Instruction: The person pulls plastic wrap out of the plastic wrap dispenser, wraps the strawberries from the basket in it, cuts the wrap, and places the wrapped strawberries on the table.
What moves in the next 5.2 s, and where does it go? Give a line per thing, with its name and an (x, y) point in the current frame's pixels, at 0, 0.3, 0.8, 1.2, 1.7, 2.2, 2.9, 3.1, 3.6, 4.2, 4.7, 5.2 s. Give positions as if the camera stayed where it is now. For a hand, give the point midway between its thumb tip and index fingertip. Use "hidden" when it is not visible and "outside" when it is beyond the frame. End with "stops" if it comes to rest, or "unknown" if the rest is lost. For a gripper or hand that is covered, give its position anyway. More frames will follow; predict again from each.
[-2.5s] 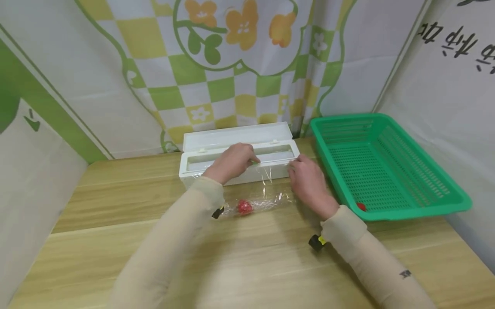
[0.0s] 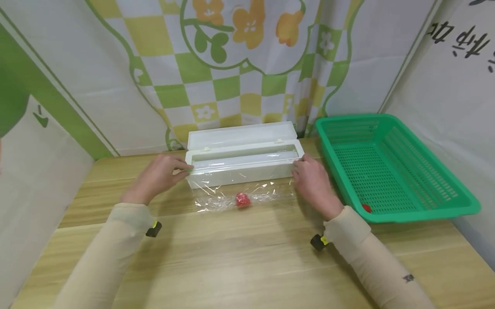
red strawberry: (242, 200) (242, 200) (242, 200) (242, 200) (241, 201) (242, 207) (237, 212) (236, 212) (234, 213) (233, 212) (231, 212) (233, 217)
sheet of clear plastic wrap: (244, 190) (244, 190) (244, 190) (244, 190) (249, 191) (246, 191) (244, 195) (244, 195) (243, 198) stops
left hand: (185, 171) (184, 170) (185, 168) (221, 189) (240, 204) (240, 210) (237, 213) (236, 213) (236, 211) (233, 213) (231, 213) (233, 216)

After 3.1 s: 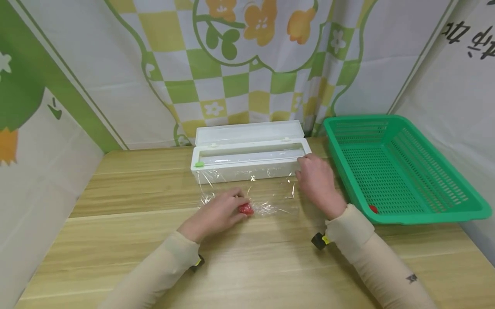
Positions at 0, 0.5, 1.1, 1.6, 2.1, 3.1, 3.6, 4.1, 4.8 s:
red strawberry: (245, 209) (244, 209) (242, 209) (240, 208) (241, 213) (250, 224) (250, 226) stops
sheet of clear plastic wrap: (250, 192) (249, 195) (248, 196) (247, 195) (248, 198) (256, 214) (252, 215) (251, 216) (250, 224)
left hand: (242, 209) (242, 207) (239, 210) (238, 209) (239, 213) (246, 224) (245, 226) (244, 226) (242, 229)
right hand: (293, 170) (291, 170) (294, 170) (288, 166) (286, 165) (289, 163) (252, 213) (244, 227) (247, 228)

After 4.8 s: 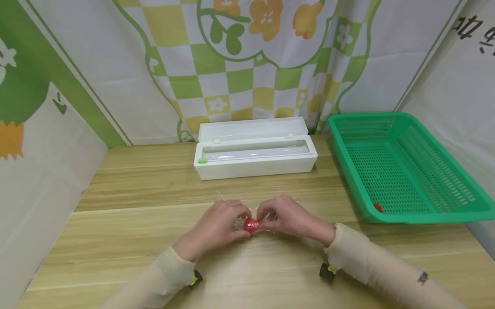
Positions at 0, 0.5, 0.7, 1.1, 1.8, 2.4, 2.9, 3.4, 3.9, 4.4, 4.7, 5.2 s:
red strawberry: (251, 225) (251, 221) (251, 221) (251, 221) (249, 215) (251, 210) (253, 199) (250, 201) (248, 200) (247, 198) stops
sheet of clear plastic wrap: (252, 221) (252, 220) (251, 220) (251, 220) (251, 214) (251, 210) (251, 199) (251, 201) (250, 200) stops
left hand: (245, 226) (245, 221) (245, 220) (243, 221) (238, 212) (233, 209) (235, 203) (237, 201) (238, 196) (239, 193) stops
right hand: (250, 225) (248, 222) (247, 221) (248, 218) (242, 218) (240, 212) (244, 200) stops

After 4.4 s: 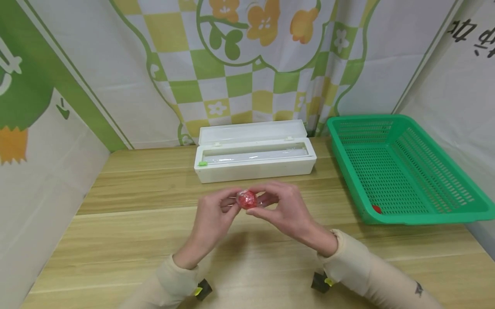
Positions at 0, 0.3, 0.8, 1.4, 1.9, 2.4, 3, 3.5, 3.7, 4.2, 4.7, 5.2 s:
sheet of clear plastic wrap: (249, 200) (249, 200) (247, 201) (265, 221) (261, 219) (260, 211) (263, 217) (261, 225) (262, 225) (260, 231) (259, 230) (261, 223)
left hand: (239, 195) (240, 196) (242, 195) (242, 195) (242, 197) (244, 197) (244, 195) (249, 197) (250, 196) (253, 203) (246, 196) (243, 191)
right hand: (241, 200) (241, 201) (241, 201) (253, 187) (251, 202) (250, 203) (253, 203) (251, 206) (250, 207) (249, 209) (262, 209) (247, 219)

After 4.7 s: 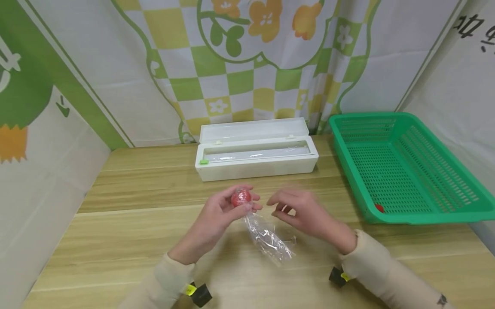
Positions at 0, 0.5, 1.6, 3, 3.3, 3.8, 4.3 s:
red strawberry: (241, 198) (240, 194) (251, 209) (248, 207) (249, 206) (253, 208) (252, 198)
sheet of clear plastic wrap: (261, 229) (262, 222) (268, 206) (262, 205) (261, 204) (261, 205) (259, 199)
left hand: (247, 196) (245, 190) (257, 204) (255, 204) (254, 205) (257, 206) (253, 194)
right hand: (263, 208) (249, 219) (257, 208) (261, 206) (260, 199) (256, 194) (256, 193)

